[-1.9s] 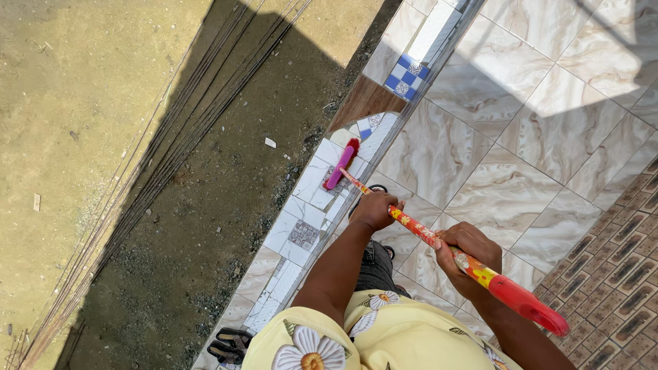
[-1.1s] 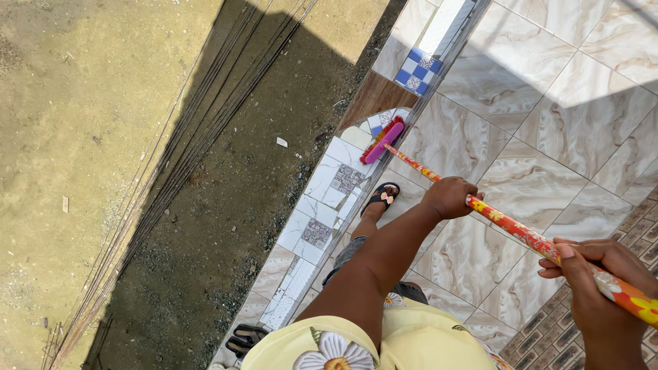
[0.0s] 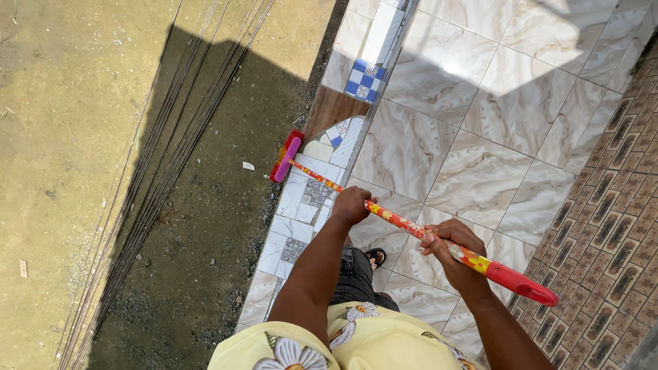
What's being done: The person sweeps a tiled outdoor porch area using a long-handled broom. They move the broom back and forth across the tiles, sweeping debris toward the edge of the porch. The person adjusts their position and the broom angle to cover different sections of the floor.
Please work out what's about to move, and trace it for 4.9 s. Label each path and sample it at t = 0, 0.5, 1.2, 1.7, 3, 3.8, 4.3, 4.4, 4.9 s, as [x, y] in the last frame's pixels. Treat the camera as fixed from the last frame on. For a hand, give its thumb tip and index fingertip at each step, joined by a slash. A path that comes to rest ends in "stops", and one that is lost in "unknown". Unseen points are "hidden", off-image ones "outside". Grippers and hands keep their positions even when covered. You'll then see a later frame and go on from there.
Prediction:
broom with red floral handle and purple head: [372, 207] [411, 166] [358, 184] [369, 230] [426, 328] [454, 204] [451, 258] [452, 273] [424, 333]
left hand: [377, 198]/[367, 202] [424, 159]/[411, 163] [359, 184]/[351, 183] [369, 225]/[360, 219] [443, 307]/[429, 293] [463, 187]/[457, 178] [459, 239]/[446, 232] [458, 254]/[446, 246] [430, 308]/[422, 296]
right hand: [432, 235]/[428, 237] [455, 191]/[456, 191] [437, 213]/[431, 208] [447, 293]/[442, 285] outside [456, 263]/[458, 251] [465, 331]/[466, 319] [468, 354]/[470, 343] outside

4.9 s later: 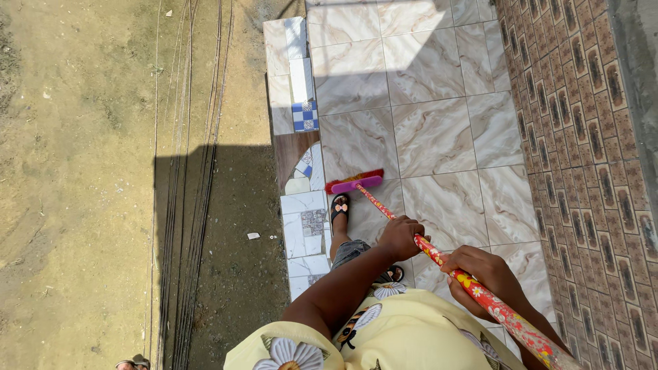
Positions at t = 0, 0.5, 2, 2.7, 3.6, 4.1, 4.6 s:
broom with red floral handle and purple head: [423, 243] [456, 220] [548, 207] [611, 203] [619, 255] [549, 266] [493, 278]
left hand: [429, 240]/[419, 238] [459, 210]/[445, 214] [544, 210]/[529, 215] [591, 208]/[578, 195] [621, 252]/[603, 254] [562, 268]/[542, 265] [495, 276]/[485, 278]
right hand: [453, 282]/[448, 272] [509, 276]/[504, 262] [649, 210]/[637, 206] outside outside outside [588, 246]/[584, 243]

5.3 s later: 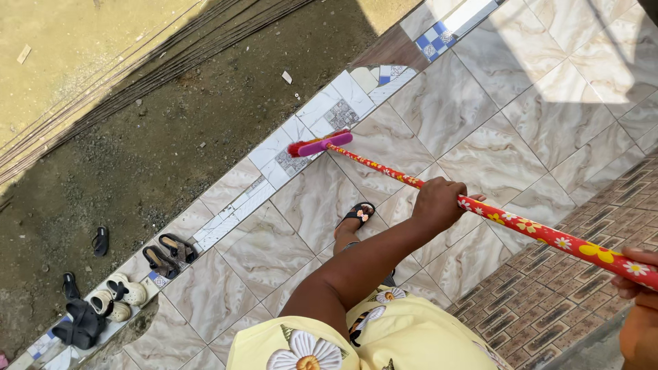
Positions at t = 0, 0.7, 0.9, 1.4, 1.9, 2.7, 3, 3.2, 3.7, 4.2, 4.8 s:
broom with red floral handle and purple head: [465, 202] [480, 224] [441, 200] [477, 202] [597, 278] outside outside outside [635, 320] [610, 358] [593, 283]
left hand: [482, 199]/[457, 202] [474, 228]/[471, 220] [433, 202]/[432, 196] [462, 198]/[466, 190] [552, 255]/[570, 254] [603, 171]/[613, 163] [611, 209]/[623, 204] [604, 229]/[613, 227] [554, 277]/[562, 281] [534, 314]/[549, 312] [523, 254]/[535, 248]
right hand: [650, 282]/[637, 275] [604, 310]/[597, 307] [537, 280]/[533, 269] [555, 309]/[552, 299] outside outside outside outside outside outside outside

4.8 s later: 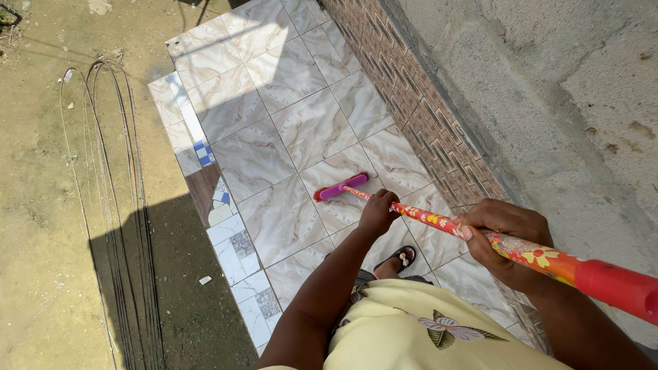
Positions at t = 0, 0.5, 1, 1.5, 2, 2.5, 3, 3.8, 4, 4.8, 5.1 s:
broom with red floral handle and purple head: [399, 208] [370, 205] [441, 204] [487, 208] [451, 219] [410, 227] [341, 245] [332, 246] [316, 266] [248, 250] [242, 220]
left hand: [400, 213]/[396, 203] [384, 209]/[367, 187] [452, 213]/[435, 187] [493, 213]/[477, 213] [462, 227]/[453, 223] [428, 225]/[421, 218] [355, 245]/[350, 240] [339, 245]/[334, 241] [324, 263]/[318, 259] [268, 235]/[266, 243] [271, 213]/[259, 209]
right hand: [466, 229]/[467, 231] [386, 253]/[381, 238] [472, 245]/[472, 236] [586, 216]/[583, 224] [492, 207]/[486, 214] [442, 190]/[448, 207] [385, 203]/[383, 219] [373, 225]/[367, 228] [356, 248]/[349, 247] [263, 254]/[252, 256] [236, 231]/[228, 226]

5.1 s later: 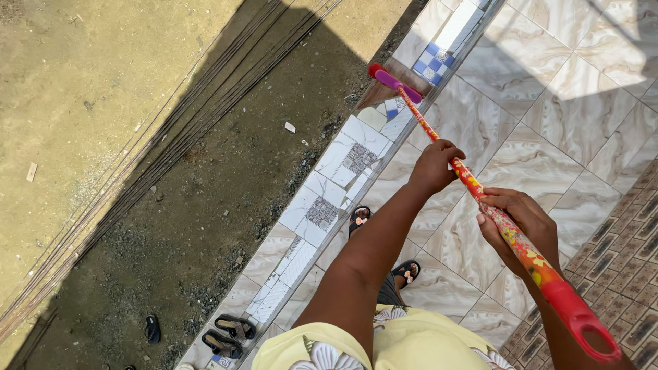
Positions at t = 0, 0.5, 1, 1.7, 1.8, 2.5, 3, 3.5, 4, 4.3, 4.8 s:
broom with red floral handle and purple head: [459, 168] [441, 214] [435, 222] [443, 230] [438, 231] [416, 223] [469, 193] [418, 186] [456, 186] [445, 190] [445, 250]
left hand: [463, 174]/[460, 155] [460, 208]/[438, 207] [446, 224]/[433, 222] [456, 230]/[443, 232] [448, 227]/[436, 231] [420, 227]/[410, 223] [473, 201]/[466, 199] [417, 192]/[408, 190] [456, 193]/[451, 189] [443, 196]/[436, 191] [440, 246]/[434, 236]
right hand: [482, 217]/[485, 202] [461, 242]/[463, 237] [474, 222]/[475, 229] [489, 243]/[488, 247] [479, 240]/[479, 245] [478, 230]/[470, 227] [522, 198]/[518, 204] [481, 192]/[471, 193] [501, 193]/[497, 192] [489, 207]/[484, 205] [498, 288]/[491, 280]

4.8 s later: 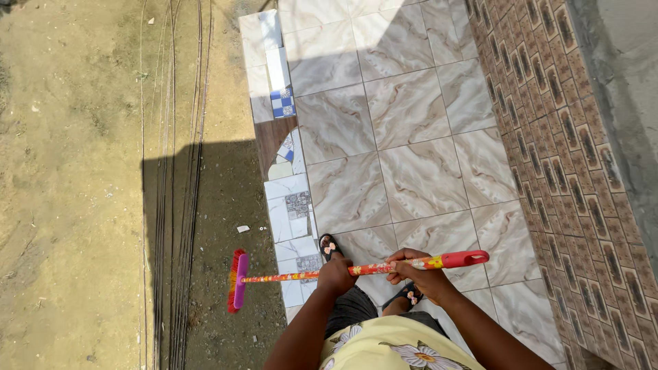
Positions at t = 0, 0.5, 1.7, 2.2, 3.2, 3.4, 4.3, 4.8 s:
broom with red floral handle and purple head: [355, 270] [490, 232] [637, 244] outside [542, 305] [494, 268] [438, 246] [587, 216]
left hand: [359, 269]/[352, 265] [482, 233]/[468, 231] [611, 241]/[606, 225] [638, 277]/[645, 262] [545, 304]/[520, 283] [507, 271]/[485, 255] [442, 248]/[427, 246] [582, 214]/[558, 203]
right hand: [395, 261]/[390, 260] [537, 232]/[528, 229] outside outside [584, 316]/[583, 325] [554, 254]/[538, 261] [519, 232]/[503, 238] outside

